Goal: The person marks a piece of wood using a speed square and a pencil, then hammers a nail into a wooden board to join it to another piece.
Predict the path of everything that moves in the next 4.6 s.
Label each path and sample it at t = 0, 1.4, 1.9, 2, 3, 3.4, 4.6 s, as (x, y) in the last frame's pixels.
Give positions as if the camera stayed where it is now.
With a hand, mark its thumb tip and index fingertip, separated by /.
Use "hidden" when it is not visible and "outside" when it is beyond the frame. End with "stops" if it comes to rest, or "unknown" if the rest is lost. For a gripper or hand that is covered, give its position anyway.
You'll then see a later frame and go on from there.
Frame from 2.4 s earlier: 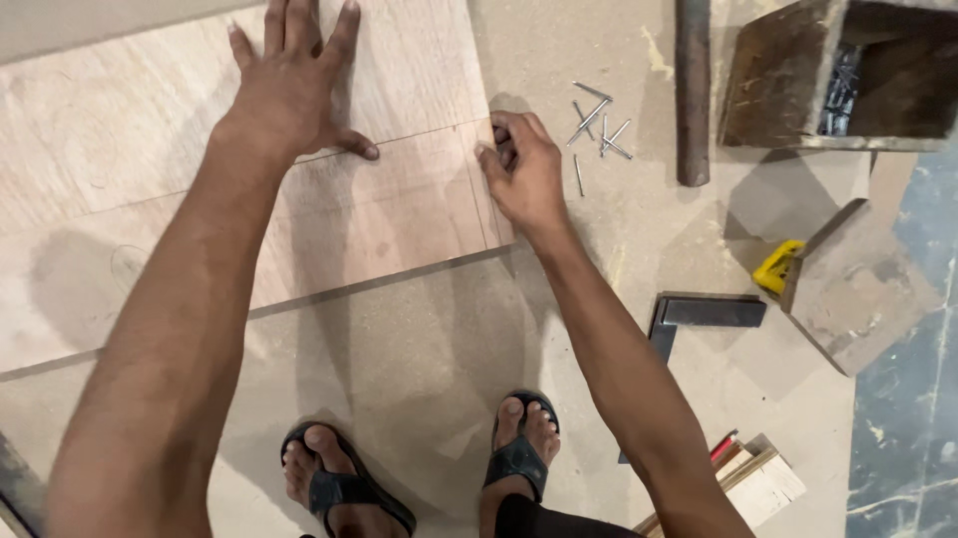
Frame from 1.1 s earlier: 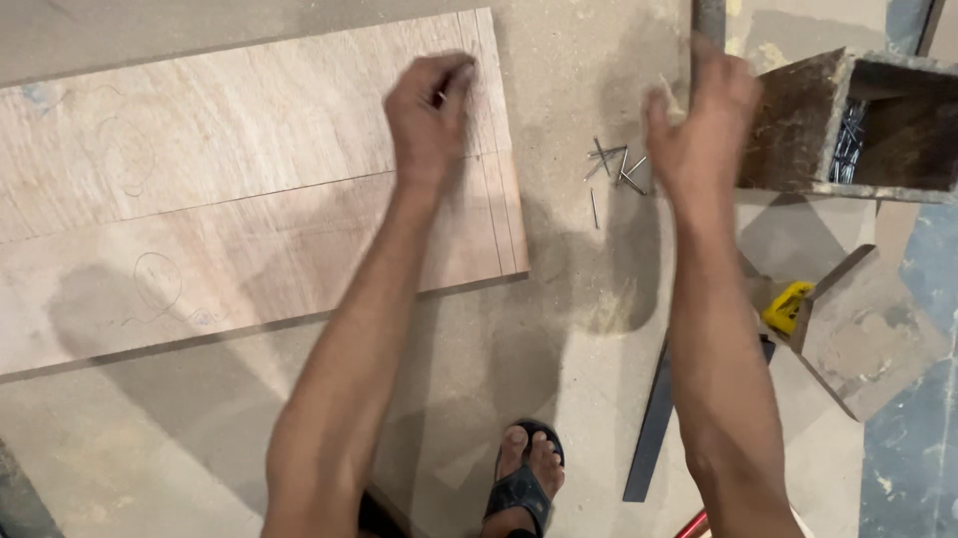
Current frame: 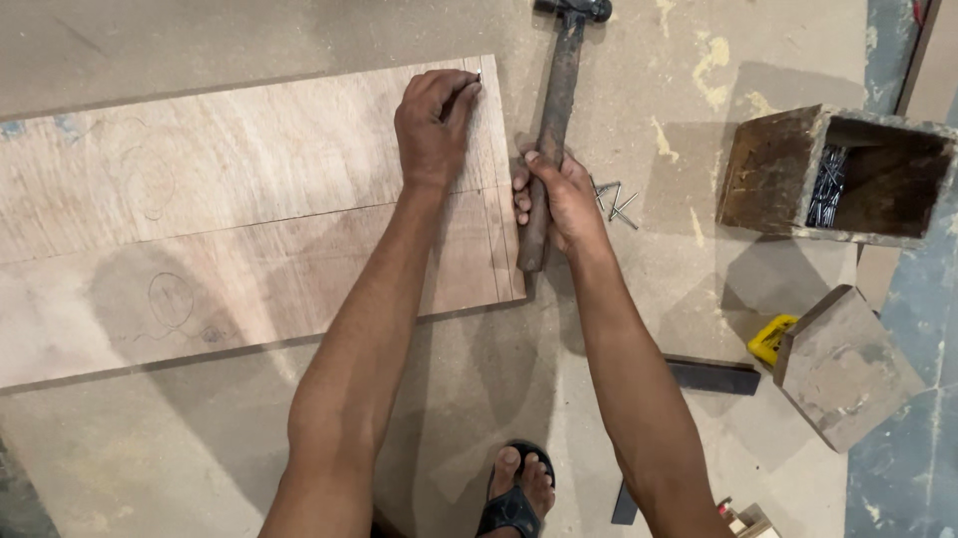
ball-peen hammer: (557, 120) (551, 131) (548, 138) (547, 139) (547, 141) (555, 109) (551, 128)
right hand: (531, 153)/(528, 153) (533, 152)/(524, 152) (532, 156)/(524, 154) (532, 156)/(524, 155) (539, 160)/(532, 167) (591, 211)/(614, 180) (575, 211)/(592, 205)

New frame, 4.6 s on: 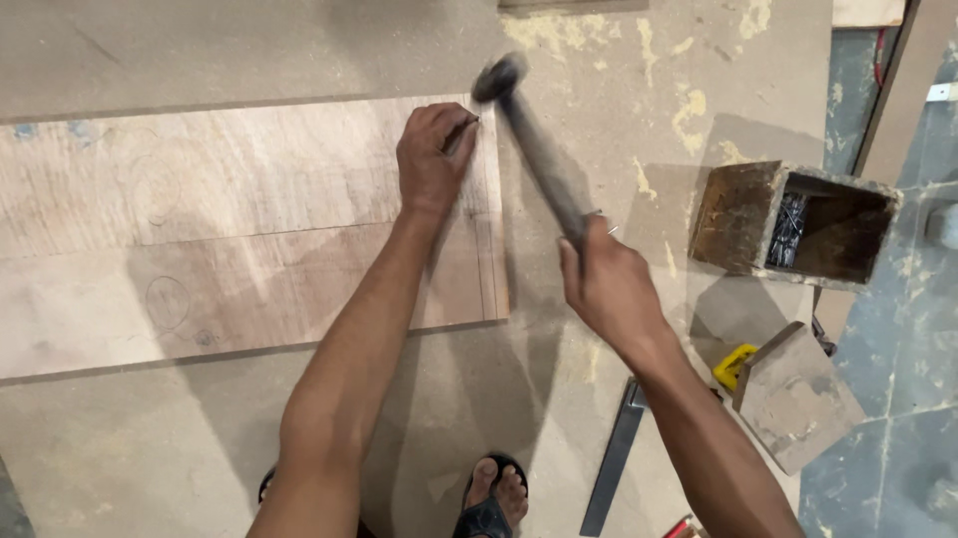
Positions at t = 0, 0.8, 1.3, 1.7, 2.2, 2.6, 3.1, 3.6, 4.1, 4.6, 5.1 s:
ball-peen hammer: (548, 172) (563, 165) (537, 172) (539, 172) (576, 189) (636, 204) (645, 199) (631, 204) (628, 214) stops
left hand: (475, 130)/(470, 119) (472, 132)/(467, 119) (472, 133)/(467, 119) (472, 133)/(469, 121) (469, 136)/(465, 125) (494, 167)/(480, 138) (593, 226)/(596, 221) (473, 195)/(472, 187) stops
right hand: (569, 244)/(584, 238) (571, 242)/(590, 233) (560, 233)/(580, 224) (560, 233)/(581, 225) (574, 257)/(589, 254) (620, 238)/(619, 248) (629, 224)/(629, 238) (617, 225)/(619, 238) stops

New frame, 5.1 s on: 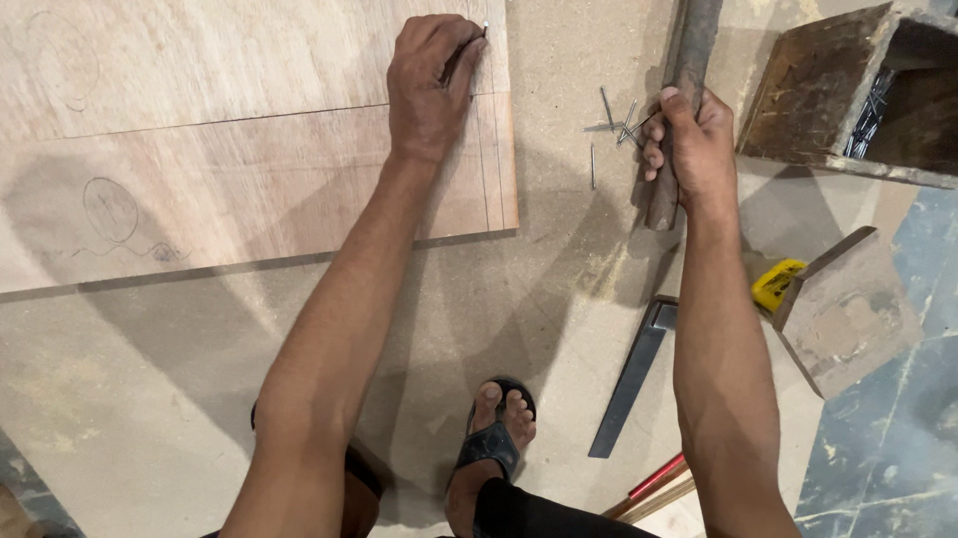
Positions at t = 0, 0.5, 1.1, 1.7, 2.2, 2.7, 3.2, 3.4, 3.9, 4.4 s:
ball-peen hammer: (684, 72) (688, 72) (597, 107) (558, 117) (561, 104) (561, 108) (634, 144) (544, 125) (640, 142) (663, 155)
steel nail: (484, 31) (484, 31) (482, 30) (471, 26) (472, 27) (470, 28) (468, 30) (464, 30) (464, 36) (467, 39)
left hand: (485, 44)/(482, 34) (484, 46)/(482, 36) (483, 37)/(476, 25) (476, 38)/(469, 17) (474, 36)/(468, 19) (474, 35)/(470, 19) (469, 38)/(466, 24) (469, 39)/(464, 26) (464, 42)/(464, 32) (467, 50)/(466, 34)
right hand: (666, 88)/(664, 103) (668, 83)/(660, 103) (614, 200)/(647, 162) (582, 190)/(609, 166) (579, 181)/(606, 165) (579, 203)/(609, 177) (597, 218)/(631, 194) (569, 186)/(597, 164) (607, 194)/(617, 196) (638, 176)/(633, 192)

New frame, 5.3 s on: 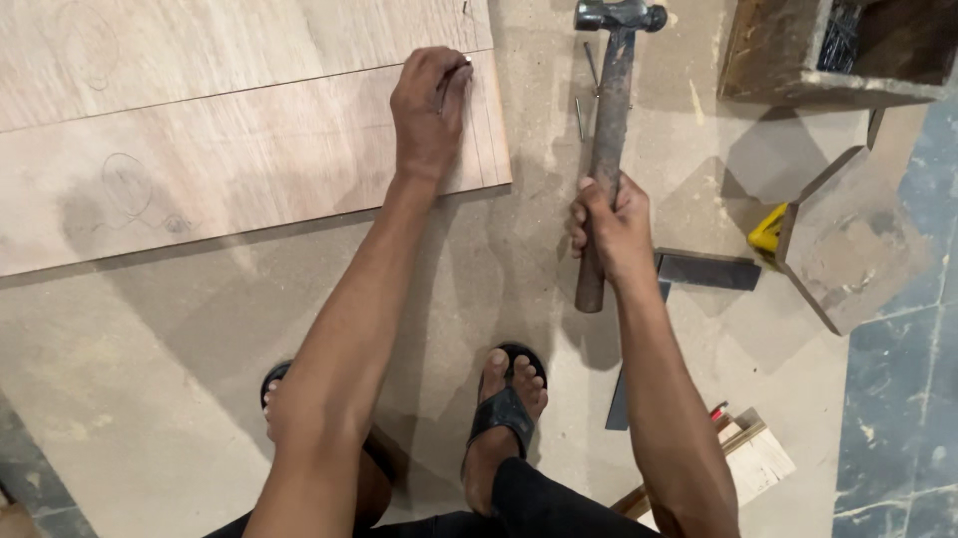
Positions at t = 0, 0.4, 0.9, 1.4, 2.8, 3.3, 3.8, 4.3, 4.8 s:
ball-peen hammer: (606, 149) (593, 142) (589, 145) (590, 144) (576, 140) (549, 139) (594, 132) (562, 119) (538, 135)
left hand: (463, 66)/(462, 59) (470, 69)/(466, 65) (475, 76)/(471, 72) (475, 81)/(473, 77) (472, 87)/(465, 80) (473, 96)/(468, 84) (468, 90)/(465, 78) stops
right hand: (584, 177)/(588, 191) (569, 177)/(574, 188) (566, 177)/(572, 191) (568, 176)/(573, 193) (584, 204)/(602, 182) (577, 209)/(598, 176) (593, 206)/(617, 177) (579, 199)/(603, 160) (567, 198)/(590, 176)

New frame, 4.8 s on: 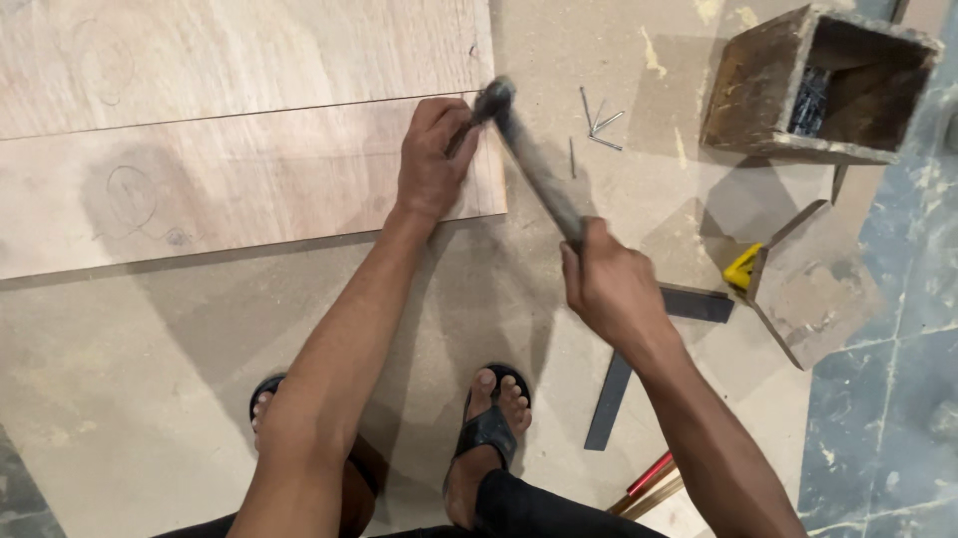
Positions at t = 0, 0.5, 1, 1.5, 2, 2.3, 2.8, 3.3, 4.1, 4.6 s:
ball-peen hammer: (545, 182) (543, 170) (562, 165) (614, 200) (618, 173) (668, 215) (661, 217) (592, 247) (547, 236) (542, 239)
steel nail: (474, 123) (471, 119) (471, 113) (474, 124) (480, 122) (487, 124) (473, 149) (473, 149) hidden hidden
left hand: (477, 129)/(471, 115) (475, 126)/(468, 113) (474, 127)/(470, 115) (475, 128)/(470, 119) (472, 129)/(468, 118) (471, 126)/(471, 118) (552, 113)/(555, 106) (471, 191)/(474, 180) (465, 183)/(465, 174) (464, 183)/(462, 173)
right hand: (568, 245)/(592, 225) (561, 237)/(583, 213) (577, 250)/(602, 221) (589, 272)/(617, 254) (602, 234)/(621, 227) (643, 250)/(654, 248) (635, 251)/(641, 255) (577, 279)/(580, 282) (531, 260)/(533, 268) (528, 265)/(529, 271)

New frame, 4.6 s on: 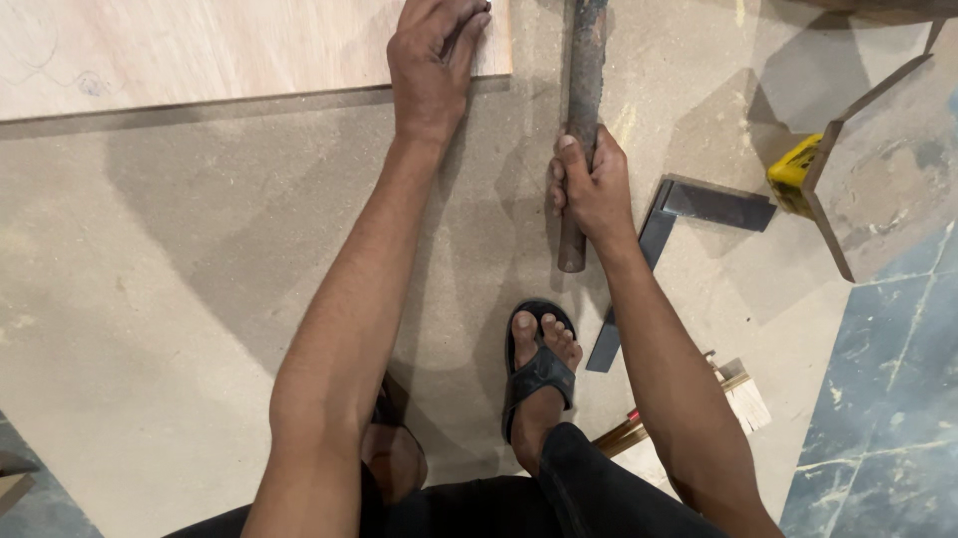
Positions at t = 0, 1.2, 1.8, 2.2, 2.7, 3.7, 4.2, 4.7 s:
ball-peen hammer: (582, 102) (579, 104) (579, 104) (577, 102) (577, 102) (561, 90) (553, 100) (561, 82)
steel nail: (486, 6) hidden hidden hidden hidden (473, 15) stops
left hand: (485, 18)/(483, 2) (478, 20)/(479, 8) (475, 21)/(476, 11) (471, 21)/(475, 10) (472, 19)/(470, 22) (469, 28)/(466, 14) stops
right hand: (563, 136)/(562, 145) (561, 134)/(562, 145) (560, 134)/(561, 145) (559, 132)/(559, 144) (559, 131)/(561, 143) (584, 183)/(609, 151) (585, 176)/(610, 148) (585, 172)/(614, 141)

